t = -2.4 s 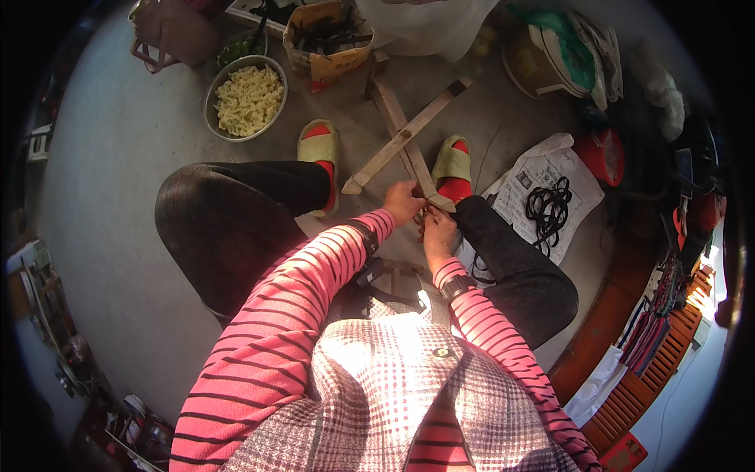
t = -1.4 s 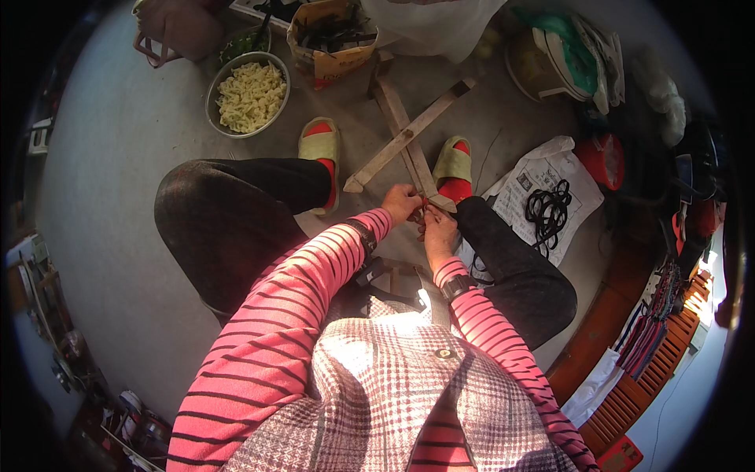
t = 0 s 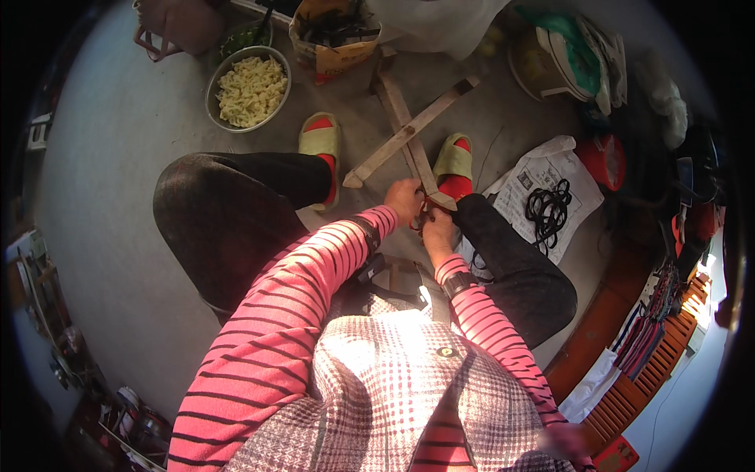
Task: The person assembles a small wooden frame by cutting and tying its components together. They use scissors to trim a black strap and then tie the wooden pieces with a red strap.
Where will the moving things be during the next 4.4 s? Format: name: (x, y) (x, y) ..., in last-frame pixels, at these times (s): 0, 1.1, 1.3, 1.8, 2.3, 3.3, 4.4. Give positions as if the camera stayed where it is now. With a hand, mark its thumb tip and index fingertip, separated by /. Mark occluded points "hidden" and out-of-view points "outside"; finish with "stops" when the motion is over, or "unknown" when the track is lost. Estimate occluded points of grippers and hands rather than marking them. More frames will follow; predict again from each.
red strap: (421, 217) (396, 215) (389, 203) (407, 180) (396, 180) (390, 183) (404, 181)
left hand: (422, 193)/(419, 190) (362, 181)/(360, 171) (371, 187)/(364, 180) (352, 196)/(355, 178) (357, 173)/(373, 159) (339, 185)/(336, 183) (365, 188)/(351, 177)
right hand: (422, 216)/(424, 214) (408, 196)/(409, 199) (403, 188)/(403, 191) (401, 175)/(399, 173) (392, 176)/(386, 174) (383, 206)/(379, 208) (437, 186)/(442, 179)

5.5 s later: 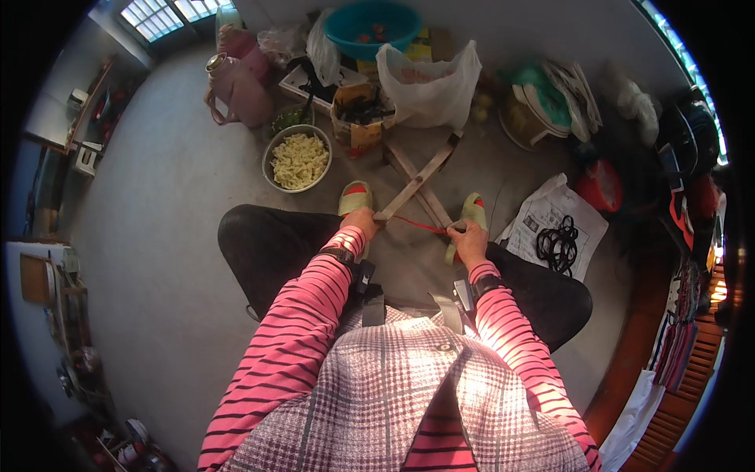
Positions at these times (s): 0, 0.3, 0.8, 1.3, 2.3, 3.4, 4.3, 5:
left hand: (380, 224)/(373, 220) (370, 227)/(363, 226) (373, 228)/(366, 230) (371, 219)/(370, 226) (385, 243)/(381, 244) (384, 245)/(381, 247) (388, 241)/(388, 242) (390, 239)/(390, 241)

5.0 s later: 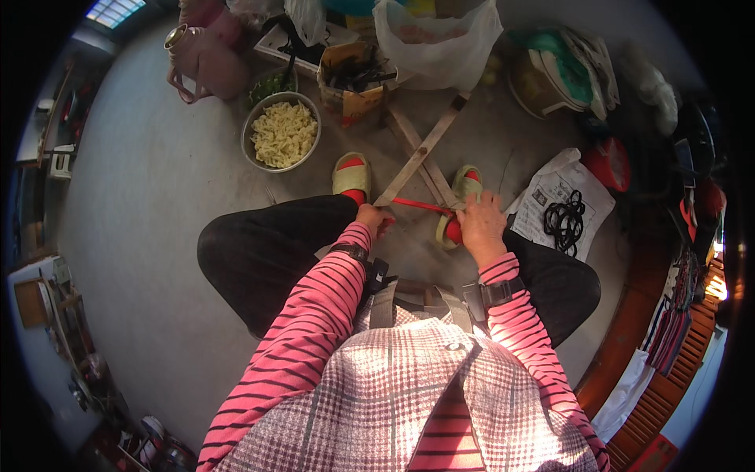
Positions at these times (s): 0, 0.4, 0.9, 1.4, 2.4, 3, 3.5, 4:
red strap: (419, 205) (418, 205) (414, 206) (397, 203) (415, 206) (413, 206) (415, 205) (398, 203)
left hand: (391, 215)/(391, 218) (393, 212)/(393, 214) (393, 212)/(392, 214) (372, 215)/(370, 216) (389, 210)/(391, 211) (392, 209)/(392, 212) (392, 209)/(390, 212) (386, 210)/(384, 210)
right hand: (461, 208)/(470, 201) (403, 224)/(409, 220) (400, 218)/(402, 213) (402, 208)/(405, 202) (397, 213)/(397, 214) (406, 214)/(406, 217) (397, 212)/(394, 213) (401, 207)/(403, 205)

